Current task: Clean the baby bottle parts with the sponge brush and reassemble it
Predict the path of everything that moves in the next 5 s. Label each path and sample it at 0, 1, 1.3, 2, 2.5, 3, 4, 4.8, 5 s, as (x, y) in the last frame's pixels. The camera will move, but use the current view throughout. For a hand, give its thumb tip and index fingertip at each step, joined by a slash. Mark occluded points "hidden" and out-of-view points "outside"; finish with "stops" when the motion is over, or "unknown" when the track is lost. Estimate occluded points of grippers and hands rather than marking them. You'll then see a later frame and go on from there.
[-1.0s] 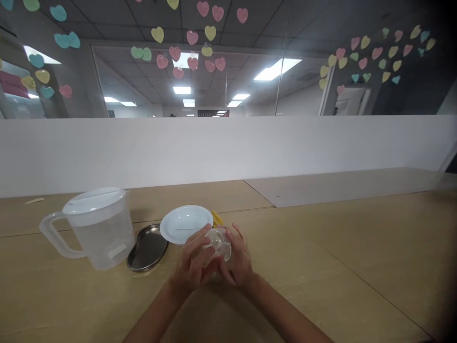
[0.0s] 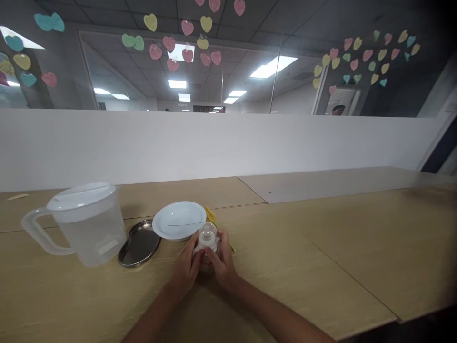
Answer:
clear baby bottle with white handles: (207, 254) (206, 252) (203, 254) (201, 252) (198, 245) (197, 245) (195, 247) (198, 247) (199, 249)
clear dome bottle cap: (208, 232) (206, 229) (204, 232) (196, 225) (207, 199) (195, 214) hidden (180, 222) (180, 222)
white bottle collar ring: (207, 243) (207, 239) (205, 240) (202, 243) (198, 236) (197, 234) (196, 236) (196, 207) (198, 198)
clear silicone bottle nipple: hidden hidden hidden hidden (198, 229) (197, 225) (197, 228) (198, 201) (201, 192)
left hand: (200, 249)/(200, 230) (206, 251)/(203, 231) (212, 260)/(207, 242) (207, 258)/(204, 248) (202, 256)/(201, 242) (204, 255)/(200, 245) (203, 256)/(201, 246) (203, 254)/(202, 238) (189, 242)/(192, 234)
right hand: (209, 246)/(211, 232) (203, 225)/(199, 214) (197, 231)/(197, 231) (193, 231)/(193, 232) (196, 193)/(198, 197) (188, 220)/(189, 212) (198, 246)/(190, 233) (203, 198)/(198, 194) (205, 193)/(201, 188)

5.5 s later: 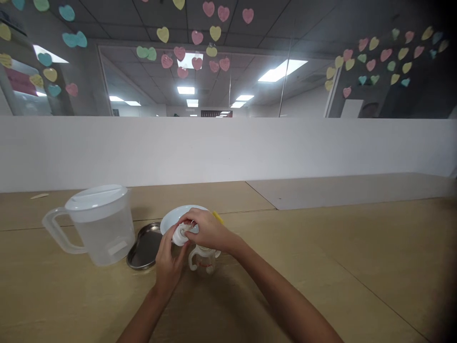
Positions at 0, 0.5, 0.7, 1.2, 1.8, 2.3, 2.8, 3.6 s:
white bottle collar ring: (181, 235) (180, 239) (179, 238) (177, 233) (185, 232) (202, 224) (194, 230) (194, 230)
clear silicone bottle nipple: (184, 230) (185, 232) (184, 231) (207, 217) hidden hidden hidden (206, 200)
left hand: (186, 241)/(178, 225) (185, 244)/(178, 228) (185, 245)/(177, 227) (183, 237)/(175, 224) (188, 244)/(175, 227) (204, 257)/(196, 232) (205, 256)/(201, 240) (206, 257)/(202, 238)
right hand: (189, 232)/(179, 227) (187, 237)/(184, 235) (186, 234)/(183, 233) (208, 219)/(203, 215) (180, 240)/(176, 226) (201, 224)/(199, 218) (192, 224)/(200, 231) (197, 206)/(199, 196)

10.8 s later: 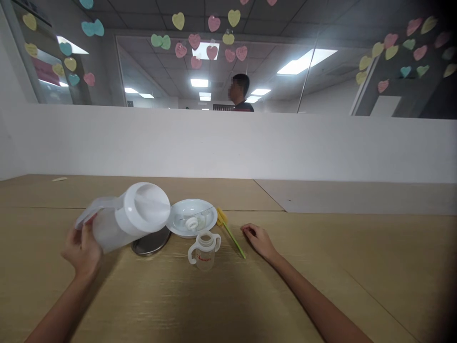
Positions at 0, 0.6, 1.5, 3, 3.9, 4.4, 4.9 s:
translucent plastic pitcher: (130, 217) (147, 230) (106, 211) (108, 216) stops
yellow sponge brush with green handle: (229, 232) (229, 232) (229, 232) (239, 224) (233, 225) (230, 220) (226, 225)
clear silicone bottle nipple: (201, 220) (201, 220) (201, 220) (201, 220) (205, 220) (205, 204) (209, 194)
left hand: (94, 220)/(93, 215) (112, 223)/(113, 219) (81, 226)/(88, 232) unknown
right hand: (246, 229)/(242, 232) (246, 230)/(242, 232) (246, 230)/(241, 232) (241, 234)/(237, 231) (239, 237)/(233, 232) (238, 237)/(232, 229) (236, 241)/(229, 232)

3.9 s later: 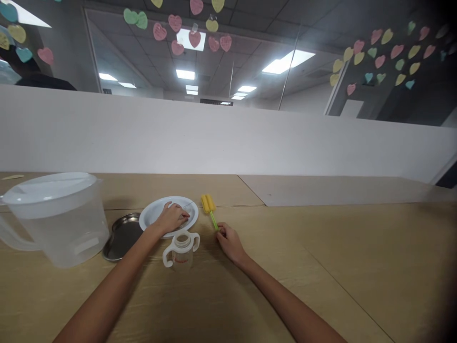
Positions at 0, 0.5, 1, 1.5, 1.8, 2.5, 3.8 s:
yellow sponge brush with green handle: (214, 220) (210, 216) (206, 221) (205, 224) (213, 216) (208, 219) (203, 223)
clear silicone bottle nipple: (185, 216) (184, 201) (186, 190) (189, 196) (157, 189) hidden (112, 242)
left hand: (187, 217)/(190, 218) (187, 203)/(186, 201) (184, 194)/(185, 196) (188, 199)/(186, 199) (156, 194)/(151, 193) unknown

